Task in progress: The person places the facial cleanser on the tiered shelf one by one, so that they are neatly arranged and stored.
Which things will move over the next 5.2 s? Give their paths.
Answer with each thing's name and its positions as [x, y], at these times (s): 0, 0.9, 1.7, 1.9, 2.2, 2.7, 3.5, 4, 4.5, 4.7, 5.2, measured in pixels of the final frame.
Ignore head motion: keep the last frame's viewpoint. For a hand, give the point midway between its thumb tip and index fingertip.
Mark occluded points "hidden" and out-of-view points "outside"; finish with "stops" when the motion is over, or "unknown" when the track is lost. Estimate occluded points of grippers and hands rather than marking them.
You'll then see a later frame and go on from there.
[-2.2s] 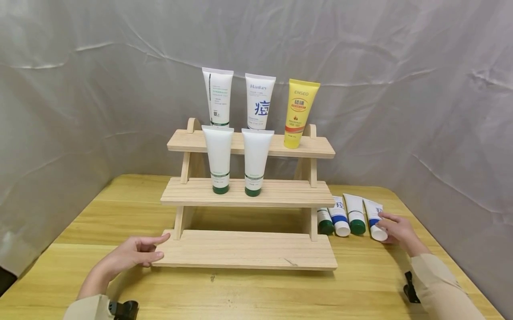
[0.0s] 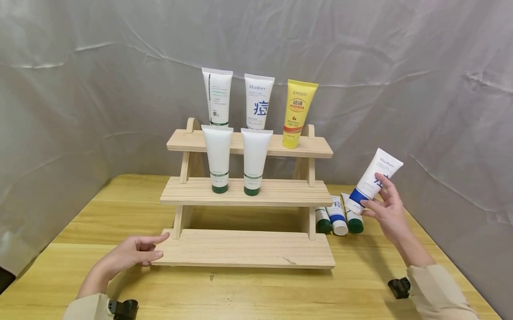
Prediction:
white and blue cleanser tube: [373, 180] [345, 167] [305, 162] [301, 161] [296, 163] stops
right hand: [370, 186] [339, 175] [302, 172] [298, 171] [295, 173] [296, 180] [319, 193] [332, 200] [349, 203] [355, 204] [359, 207]

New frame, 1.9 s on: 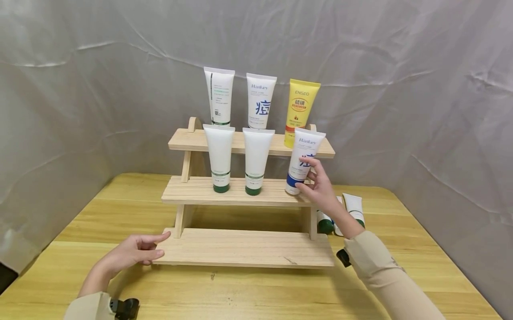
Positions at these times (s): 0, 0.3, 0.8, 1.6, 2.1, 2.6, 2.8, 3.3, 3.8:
right hand: [300, 171] [297, 173] [298, 180] [321, 193] [333, 201] [351, 203] [357, 204] [360, 208] [357, 210]

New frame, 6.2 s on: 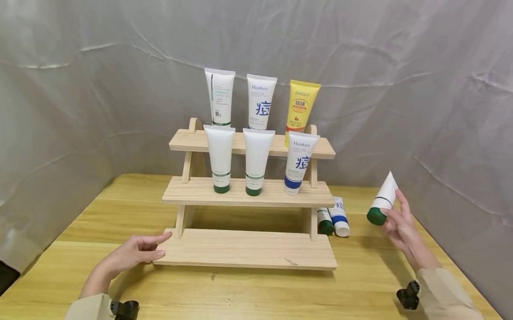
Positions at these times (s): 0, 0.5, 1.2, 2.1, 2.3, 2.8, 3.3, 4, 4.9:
white tube with green cap: [383, 199] [374, 193] [358, 193] [313, 207] [300, 208] [266, 209] [242, 212] [217, 216] [212, 222]
right hand: [389, 200] [382, 194] [362, 193] [312, 213] [299, 215] [264, 217] [239, 220] [215, 225] [217, 237]

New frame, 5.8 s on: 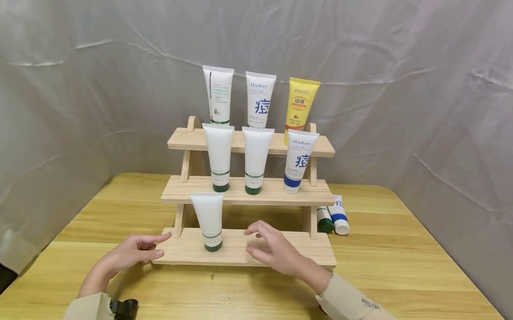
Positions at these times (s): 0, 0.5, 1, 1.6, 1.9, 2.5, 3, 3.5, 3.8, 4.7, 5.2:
white and blue cleanser tube: [338, 214] [338, 214] [338, 214] [338, 214] [338, 214] [338, 214] [337, 214] [339, 217] [343, 210] [358, 202] [352, 203]
right hand: [248, 242] [275, 238] [307, 234] [334, 226] [342, 219] [341, 210] [336, 209] [335, 211] [343, 208] [352, 199] [352, 203]

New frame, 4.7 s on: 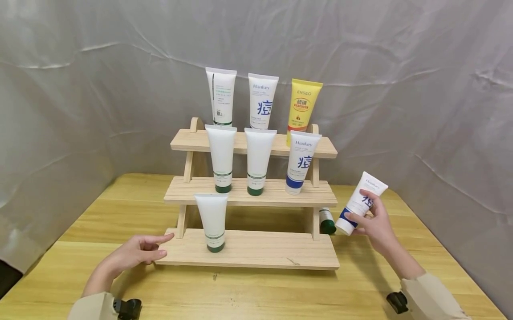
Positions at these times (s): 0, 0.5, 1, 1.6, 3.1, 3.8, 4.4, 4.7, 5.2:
white and blue cleanser tube: [361, 204] [355, 204] [331, 208] [288, 212] [258, 220] stops
right hand: [355, 200] [355, 204] [326, 212] [285, 217] [257, 228] [279, 229] [304, 234] [316, 234] [333, 225]

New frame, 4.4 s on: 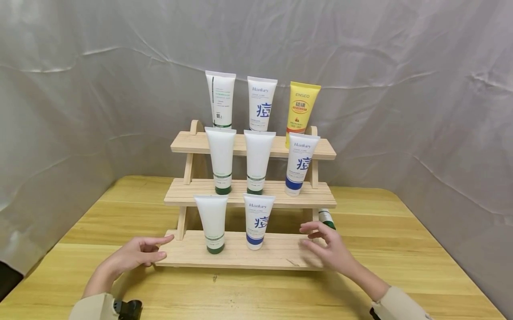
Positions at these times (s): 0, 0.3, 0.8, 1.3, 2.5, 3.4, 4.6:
white tube with green cap: [325, 218] [325, 218] [325, 218] [325, 218] [326, 220] [351, 202] hidden
right hand: [303, 235] [315, 235] [332, 226] [337, 217] [322, 214] [346, 203] unknown

